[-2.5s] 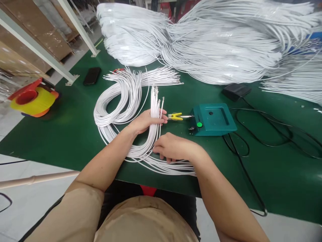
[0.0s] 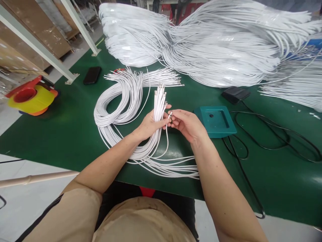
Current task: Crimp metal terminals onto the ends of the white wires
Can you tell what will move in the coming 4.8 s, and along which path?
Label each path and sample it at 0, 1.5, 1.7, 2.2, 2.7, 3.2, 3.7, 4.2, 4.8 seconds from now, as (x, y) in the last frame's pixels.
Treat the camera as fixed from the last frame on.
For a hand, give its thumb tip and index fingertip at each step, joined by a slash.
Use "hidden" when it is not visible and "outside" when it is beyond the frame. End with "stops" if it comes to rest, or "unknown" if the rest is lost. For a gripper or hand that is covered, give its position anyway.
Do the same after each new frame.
single white wire: hidden hidden hidden hidden (152, 154) (162, 139) (161, 137) (162, 138) (160, 136)
left hand: (171, 120)/(170, 107) (169, 123)/(167, 115) (170, 123)/(168, 116) (167, 119)/(164, 112) (166, 120)/(164, 111) (165, 122)/(162, 115) (170, 122)/(162, 116) (172, 125)/(165, 119) (170, 120)/(163, 116)
right hand: (170, 110)/(171, 115) (186, 118)/(182, 120) (184, 115)/(184, 114) (187, 109)/(188, 105) (154, 152)/(159, 157) (165, 119)/(168, 125) (169, 113)/(171, 119) (170, 109)/(172, 119) (171, 109)/(168, 113)

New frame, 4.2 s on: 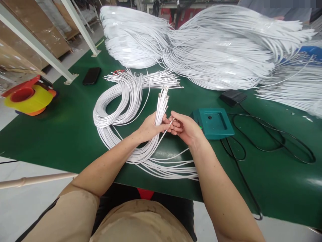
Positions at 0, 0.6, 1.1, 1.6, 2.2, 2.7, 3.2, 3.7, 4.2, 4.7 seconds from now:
single white wire: hidden hidden hidden hidden hidden hidden hidden hidden (156, 149) (163, 140)
left hand: (172, 126)/(165, 121) (170, 122)/(163, 117) (169, 122)/(170, 112) (168, 122)/(165, 114) (170, 125)/(168, 117) (169, 124)/(167, 116) (168, 126)/(166, 118) (166, 123)/(165, 115) (166, 115)/(163, 119) (170, 126)/(167, 120)
right hand: (170, 111)/(171, 121) (171, 111)/(167, 115) (171, 115)/(169, 119) (181, 119)/(178, 118) (173, 116)/(172, 120) (179, 119)/(176, 120) (186, 119)/(180, 122) (192, 111)/(195, 105) (156, 136)/(159, 141) (171, 112)/(171, 115)

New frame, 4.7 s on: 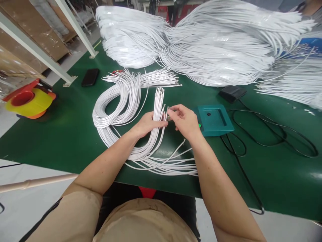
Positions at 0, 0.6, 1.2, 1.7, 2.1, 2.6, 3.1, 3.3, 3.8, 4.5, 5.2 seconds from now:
single white wire: (162, 138) (165, 138) (164, 137) (165, 137) (165, 138) (165, 139) (165, 138) (164, 137) (160, 129) hidden hidden
left hand: (169, 124)/(166, 118) (169, 119)/(161, 116) (168, 119)/(164, 112) (167, 119)/(167, 112) (167, 121)/(166, 113) (168, 123)/(167, 115) (167, 123)/(166, 115) (166, 121)/(165, 112) (165, 122)/(165, 114) stops
right hand: (169, 110)/(170, 113) (167, 109)/(168, 116) (169, 106)/(166, 113) (169, 115)/(168, 118) (180, 116)/(178, 116) (182, 116)/(179, 118) (193, 108)/(195, 104) (190, 107)/(192, 102) (159, 139)/(166, 141) (166, 114)/(166, 117) (166, 110)/(168, 117)

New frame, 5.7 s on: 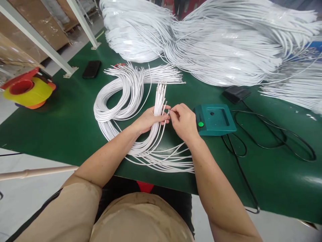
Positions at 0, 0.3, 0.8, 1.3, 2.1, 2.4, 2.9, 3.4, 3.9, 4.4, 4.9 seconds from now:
left hand: (170, 117)/(170, 109) (169, 116)/(168, 109) (170, 120)/(170, 112) (168, 120)/(167, 112) (169, 117)/(166, 110) (172, 119)/(166, 115) (172, 119)/(167, 113) (172, 118)/(166, 111) (171, 116)/(168, 105) (171, 116)/(169, 108) (170, 117)/(168, 109)
right hand: (172, 111)/(170, 115) (182, 113)/(180, 111) (187, 115)/(182, 117) (197, 107)/(200, 100) (173, 109)/(171, 112) (172, 108)/(172, 112) (174, 100)/(171, 111) (175, 101)/(170, 110) (172, 106)/(169, 109) (171, 111)/(170, 116) (182, 113)/(179, 116)

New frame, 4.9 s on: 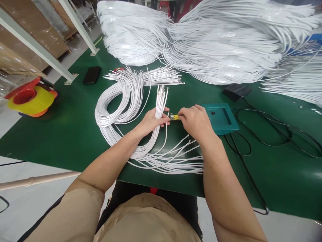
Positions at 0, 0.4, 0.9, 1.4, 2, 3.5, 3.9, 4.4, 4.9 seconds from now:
bundle of white wires: (155, 132) (155, 136) (156, 136) (155, 133) (154, 137) (155, 136) (156, 140) (156, 142) (157, 133)
teal machine with green button: (218, 119) (218, 119) (218, 119) (218, 119) (218, 119) (210, 119) (202, 121) (214, 116) (214, 116)
single white wire: (166, 136) (167, 137) (167, 138) (166, 126) hidden hidden hidden hidden hidden
left hand: (170, 119)/(169, 111) (171, 122)/(169, 113) (171, 123)/(170, 115) (169, 119)/(168, 115) (170, 118)/(171, 114) (175, 119)/(167, 118) (178, 124)/(168, 121) (179, 126)/(169, 124) (174, 118)/(167, 118)
right hand: (183, 114)/(180, 117) (186, 116)/(182, 118) (194, 109)/(200, 99) (154, 143)/(157, 147) (176, 152)/(175, 156) (200, 136)/(197, 116) (203, 133)/(192, 106) (174, 102)/(178, 113) (171, 106)/(173, 112)

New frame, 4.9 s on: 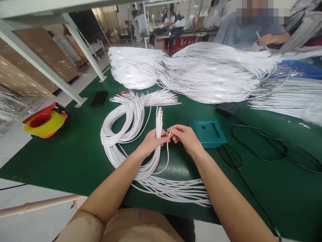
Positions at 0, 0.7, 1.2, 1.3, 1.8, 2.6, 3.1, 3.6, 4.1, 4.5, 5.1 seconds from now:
bundle of white wires: (156, 152) (154, 156) (155, 155) (155, 155) (155, 155) (155, 154) (155, 152) (154, 152) (154, 153) (154, 153) (155, 145)
single white wire: (168, 155) (168, 155) (168, 154) (168, 154) (167, 154) (167, 153) (168, 154) (167, 152) (167, 153) (168, 153) (159, 125)
left hand: (172, 138)/(165, 137) (171, 137)/(166, 134) (170, 138)/(167, 136) (170, 137)/(166, 135) (171, 138)/(166, 136) (169, 136)/(165, 134) (170, 136)/(171, 128) (167, 134)/(165, 127) (166, 134)/(166, 128) (167, 136)/(167, 129) (166, 131)/(165, 129)
right hand: (168, 127)/(171, 132) (171, 125)/(171, 134) (170, 126)/(172, 134) (170, 127)/(171, 134) (172, 126)/(169, 132) (170, 128)/(168, 130) (170, 130)/(169, 134) (176, 129)/(175, 130) (181, 129)/(177, 132) (185, 125)/(187, 118) (157, 165)/(162, 169)

